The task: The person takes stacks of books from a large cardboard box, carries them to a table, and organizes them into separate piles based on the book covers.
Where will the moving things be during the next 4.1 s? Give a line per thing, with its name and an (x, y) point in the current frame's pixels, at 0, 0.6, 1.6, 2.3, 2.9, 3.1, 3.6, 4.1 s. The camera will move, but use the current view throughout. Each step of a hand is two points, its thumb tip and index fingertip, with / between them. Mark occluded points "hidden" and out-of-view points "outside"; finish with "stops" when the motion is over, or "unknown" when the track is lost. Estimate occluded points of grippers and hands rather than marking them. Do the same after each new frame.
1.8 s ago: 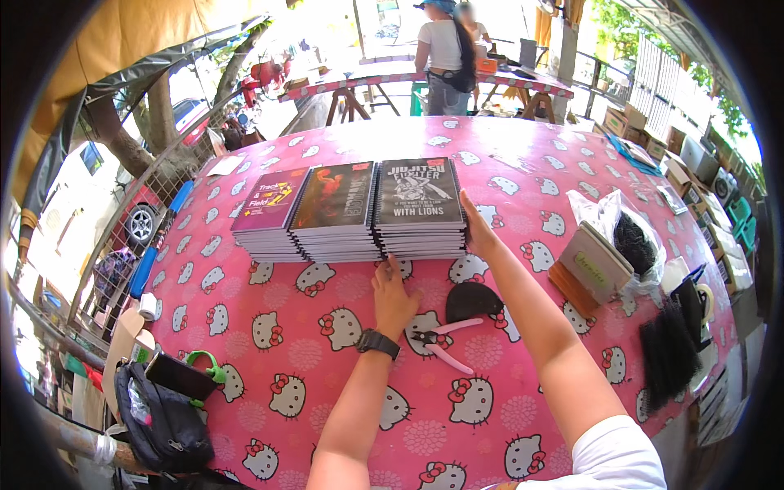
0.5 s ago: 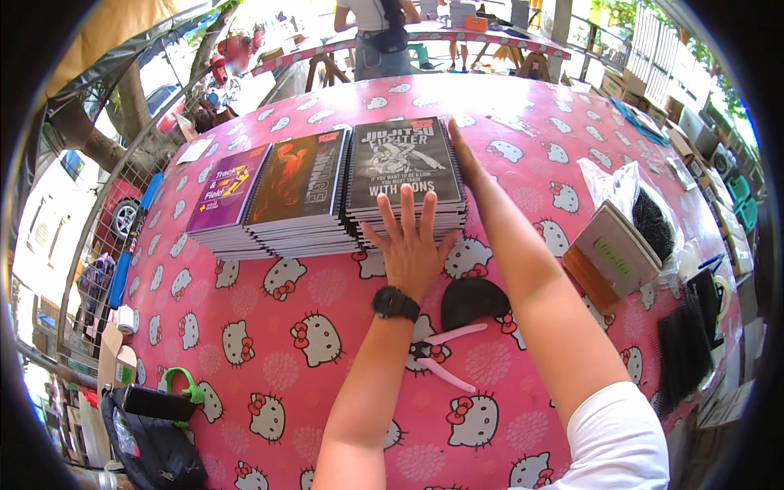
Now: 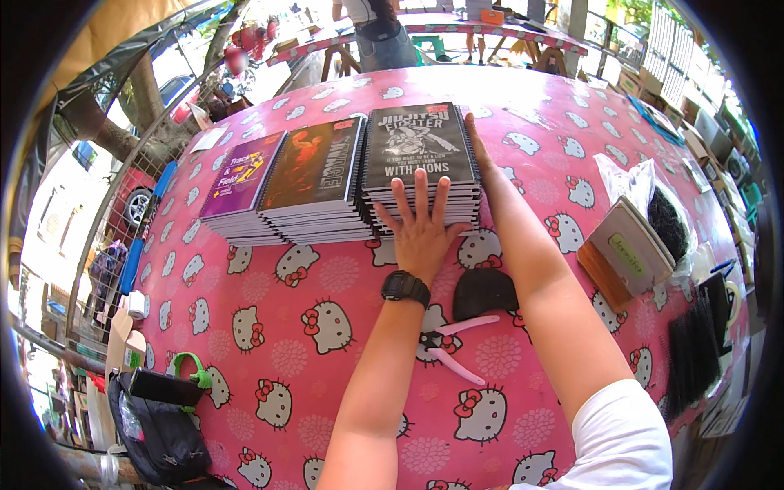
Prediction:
left hand: (468, 227)/(443, 178) (409, 239)/(356, 190) (420, 236)/(384, 182) (431, 241)/(381, 182) unknown
right hand: (457, 107)/(433, 120) (480, 152)/(455, 158) (469, 115)/(443, 132) (471, 123)/(452, 142) (470, 125)/(440, 138) (468, 126)/(437, 133) (459, 116)/(453, 109) (535, 210)/(515, 208)

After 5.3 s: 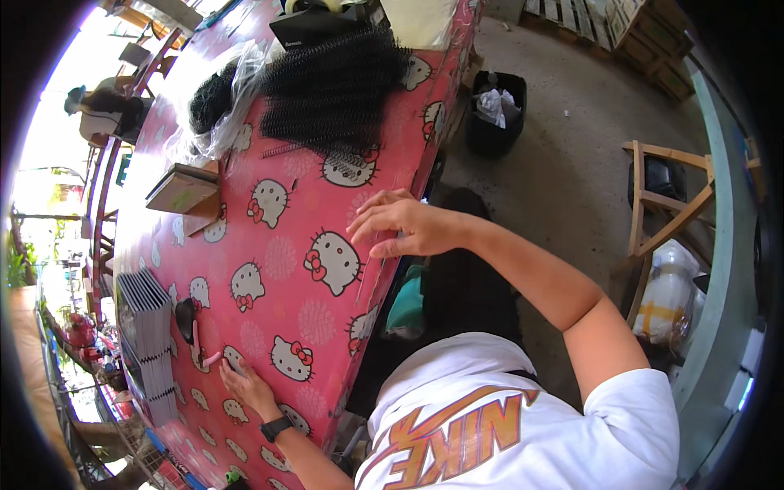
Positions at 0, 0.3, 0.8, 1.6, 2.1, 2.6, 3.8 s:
left hand: (242, 359)/(221, 358) (240, 362)/(224, 360) (236, 367)/(217, 361) (295, 308)/(268, 308) (312, 310)/(285, 305) (310, 306)/(288, 301) (303, 273)/(285, 282)
right hand: (375, 259)/(357, 243) (380, 250)/(366, 239) (356, 247)/(350, 234) (421, 250)/(409, 247) (608, 206)/(605, 208) (528, 145)/(525, 145) (520, 155)/(519, 152)

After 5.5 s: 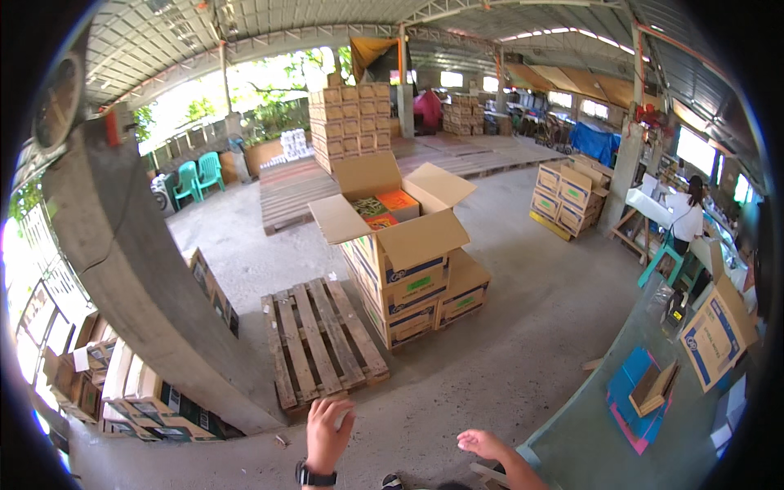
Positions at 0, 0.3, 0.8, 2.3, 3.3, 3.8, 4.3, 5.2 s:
stack of red volleyball notebooks: (381, 222) (381, 222) (381, 222) (384, 238) (393, 228) (390, 240) (389, 245) (384, 245)
left hand: (353, 415)/(352, 406) (398, 305)/(398, 296) (401, 248)/(390, 229) (382, 239)/(370, 231) (380, 227)/(384, 237) (375, 238)/(381, 249) (374, 240)/(380, 248) (371, 246)/(379, 252)
right hand: (461, 445)/(459, 440) (488, 360)/(488, 361) (424, 208)/(419, 209) (397, 240)/(393, 253) (400, 229)/(398, 239) (397, 240)/(407, 245) (396, 247)/(405, 255) (390, 244)/(400, 248)

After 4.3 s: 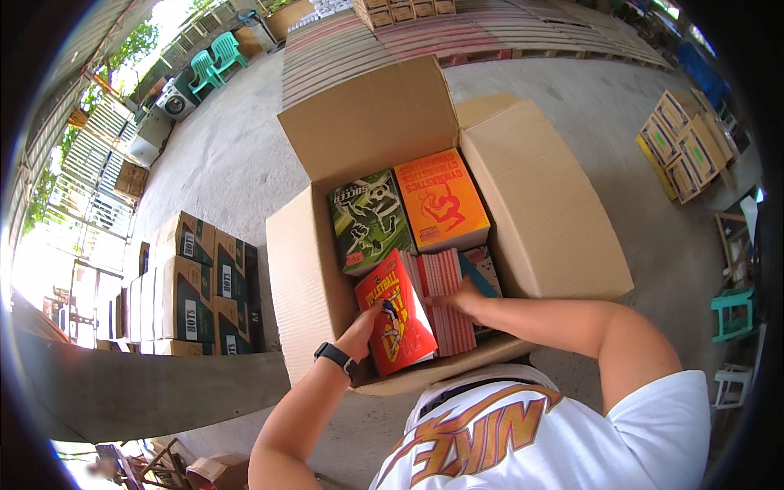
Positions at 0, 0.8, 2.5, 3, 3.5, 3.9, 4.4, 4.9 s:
stack of red volleyball notebooks: (410, 311) (400, 310) (406, 344) (394, 437) outside outside outside hidden
left hand: (382, 299)/(395, 306) (378, 299)/(394, 305) (376, 380)/(342, 319) (394, 472)/(341, 438) outside outside outside unknown

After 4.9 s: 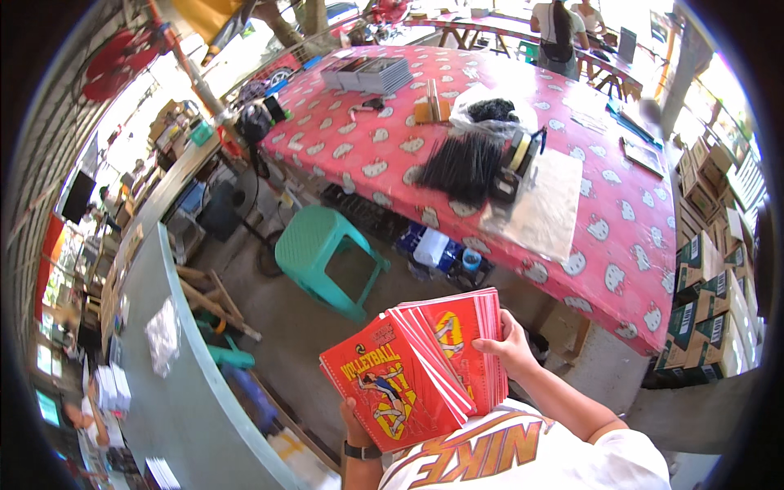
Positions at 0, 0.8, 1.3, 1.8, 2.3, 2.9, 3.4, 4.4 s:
stack of red volleyball notebooks: (410, 371) (327, 131) (358, 129) (372, 141) (365, 137) (389, 110) (385, 104) (379, 90)
left hand: (351, 401)/(369, 367) (309, 137)/(319, 135) (369, 133)/(375, 135) (384, 119)/(390, 132) (330, 135)/(342, 141) (369, 93)/(384, 100) (353, 102)/(363, 106) (339, 89)/(341, 88)
right hand: (474, 344)/(482, 316) (454, 136)/(452, 137) (409, 105)/(424, 107) (357, 121)/(362, 134) (396, 128)/(406, 141) (410, 101)/(417, 108) (430, 88)/(422, 97) (388, 119)/(404, 114)

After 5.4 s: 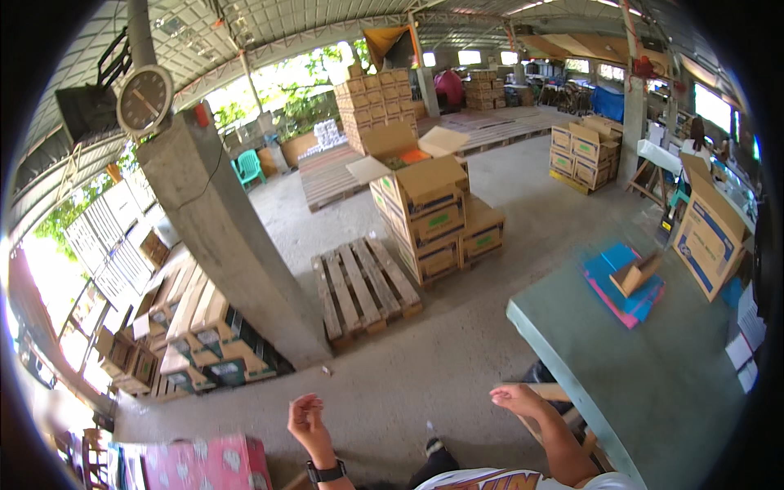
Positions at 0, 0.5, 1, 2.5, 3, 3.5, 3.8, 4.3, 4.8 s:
stack of orange gymnastics notebooks: (414, 156) (414, 156) (414, 156) (416, 171) (412, 152) (415, 160) stops
left hand: (314, 403)/(313, 397) (373, 286)/(371, 279) (333, 250)/(328, 252) (410, 185)/(412, 186) (411, 152)/(408, 154) (415, 159)/(412, 158) stops
right hand: (493, 401)/(492, 395) (493, 269)/(494, 268) (444, 157)/(446, 158) (427, 163)/(429, 174) unknown

